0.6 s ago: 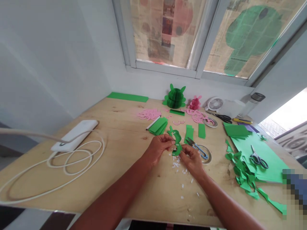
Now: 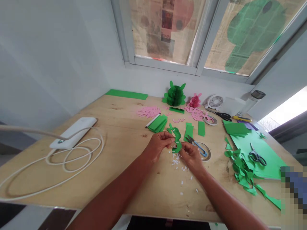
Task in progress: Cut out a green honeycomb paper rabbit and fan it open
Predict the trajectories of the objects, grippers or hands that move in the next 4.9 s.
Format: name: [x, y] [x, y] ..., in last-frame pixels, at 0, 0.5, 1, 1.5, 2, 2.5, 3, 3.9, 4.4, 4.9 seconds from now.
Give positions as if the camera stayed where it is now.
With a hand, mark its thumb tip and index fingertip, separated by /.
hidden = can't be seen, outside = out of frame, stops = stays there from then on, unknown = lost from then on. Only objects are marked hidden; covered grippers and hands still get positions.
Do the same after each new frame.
left hand: [177, 140]/[173, 140] [177, 140]/[173, 139] [176, 141]/[173, 139] [177, 141]/[175, 139] [177, 141]/[173, 138] [176, 141]/[172, 137] [178, 144]/[177, 138] [178, 143]/[177, 140] [178, 140]/[176, 135] [177, 137]/[176, 131]

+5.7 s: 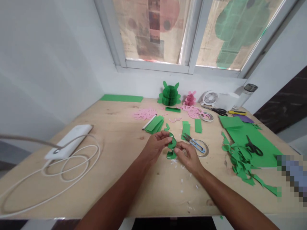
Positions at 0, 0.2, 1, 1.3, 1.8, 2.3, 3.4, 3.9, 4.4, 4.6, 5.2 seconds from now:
green paper rabbit cutout: [172, 145] [173, 147] [173, 150] [173, 150] [175, 148] [179, 146] [177, 145] [177, 142] stops
left hand: [173, 139]/[170, 136] [176, 142]/[172, 138] [174, 139]/[172, 140] [173, 140]/[170, 141] [174, 137]/[174, 138] [178, 149]/[178, 143] [178, 144]/[175, 145] [176, 141]/[172, 143] [176, 141]/[173, 142] [175, 141]/[173, 143] [177, 144]/[176, 138]
right hand: [174, 150]/[176, 154] [175, 149]/[180, 155] [175, 150]/[180, 157] [174, 151]/[180, 158] [175, 147]/[179, 154] [179, 143]/[182, 149] [179, 144]/[180, 150] [181, 142]/[180, 151] [179, 143]/[178, 152] [177, 146]/[174, 149] [179, 144]/[177, 147]

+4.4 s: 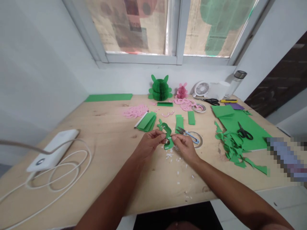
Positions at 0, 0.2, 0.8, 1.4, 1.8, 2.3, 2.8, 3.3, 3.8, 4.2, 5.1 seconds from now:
green paper rabbit cutout: [169, 136] [168, 136] [170, 135] [170, 135] [170, 135] [168, 135] [167, 136] [167, 137] [168, 138] [168, 138] [174, 130]
right hand: [172, 138]/[171, 146] [170, 140]/[168, 143] [171, 138]/[170, 141] [172, 138]/[171, 142] [171, 138]/[171, 140] [169, 141]/[168, 143] [172, 138]/[171, 146] [172, 144]/[168, 145] [172, 145]/[168, 146] [172, 144]/[169, 146] [176, 137]/[173, 136]

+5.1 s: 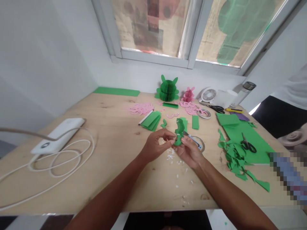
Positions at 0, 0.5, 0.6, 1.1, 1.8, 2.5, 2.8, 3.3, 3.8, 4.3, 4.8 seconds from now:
right hand: [181, 139]/[178, 138] [183, 137]/[183, 139] [183, 138]/[184, 140] [182, 137]/[182, 139] [182, 137]/[183, 139] [181, 139]/[179, 138] [178, 141]/[176, 138] [179, 141]/[176, 138] [176, 141]/[175, 141] [175, 141]/[177, 146] [174, 141]/[178, 148]

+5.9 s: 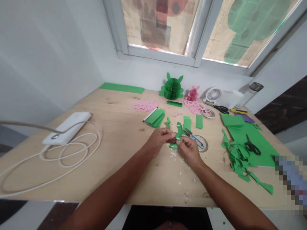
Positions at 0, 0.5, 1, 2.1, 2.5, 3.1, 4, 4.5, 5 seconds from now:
green paper rabbit cutout: [178, 135] [179, 135] [177, 136] [178, 140] [178, 141] [177, 145] [175, 141] [177, 139] [183, 135]
left hand: [177, 135]/[174, 138] [175, 131]/[176, 136] [176, 134]/[173, 137] [178, 137]/[173, 140] [179, 137]/[176, 140] [179, 143]/[176, 144] [177, 138]/[173, 140] [178, 136]/[175, 138] [180, 144]/[179, 141]
right hand: [177, 141]/[178, 148] [178, 140]/[179, 147] [176, 141]/[177, 148] [179, 138]/[184, 146] [180, 136]/[184, 145] [181, 136]/[182, 140] [183, 134]/[183, 143] [176, 141]/[182, 146] [182, 136]/[186, 143]

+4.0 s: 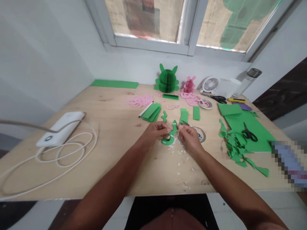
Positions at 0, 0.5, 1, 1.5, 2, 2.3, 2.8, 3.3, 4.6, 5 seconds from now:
green paper rabbit cutout: [171, 134] [173, 131] [179, 127] [179, 127] [179, 127] [178, 125] [177, 125] [171, 126] [175, 128] [176, 129]
left hand: [173, 131]/[169, 133] [174, 129]/[172, 130] [176, 137]/[175, 134] [173, 134]/[174, 133] [173, 134]/[174, 133] [173, 131]/[174, 129] [173, 129]/[174, 127] [171, 126]/[169, 127] [175, 129]/[174, 130] [175, 130]/[174, 130]
right hand: [179, 126]/[179, 136] [172, 134]/[179, 138] [178, 128]/[182, 135] [178, 128]/[183, 134] [178, 128]/[183, 134] [177, 129]/[181, 135] [175, 130]/[181, 136] [174, 132]/[174, 133] [175, 132]/[177, 136] [177, 133]/[177, 135]

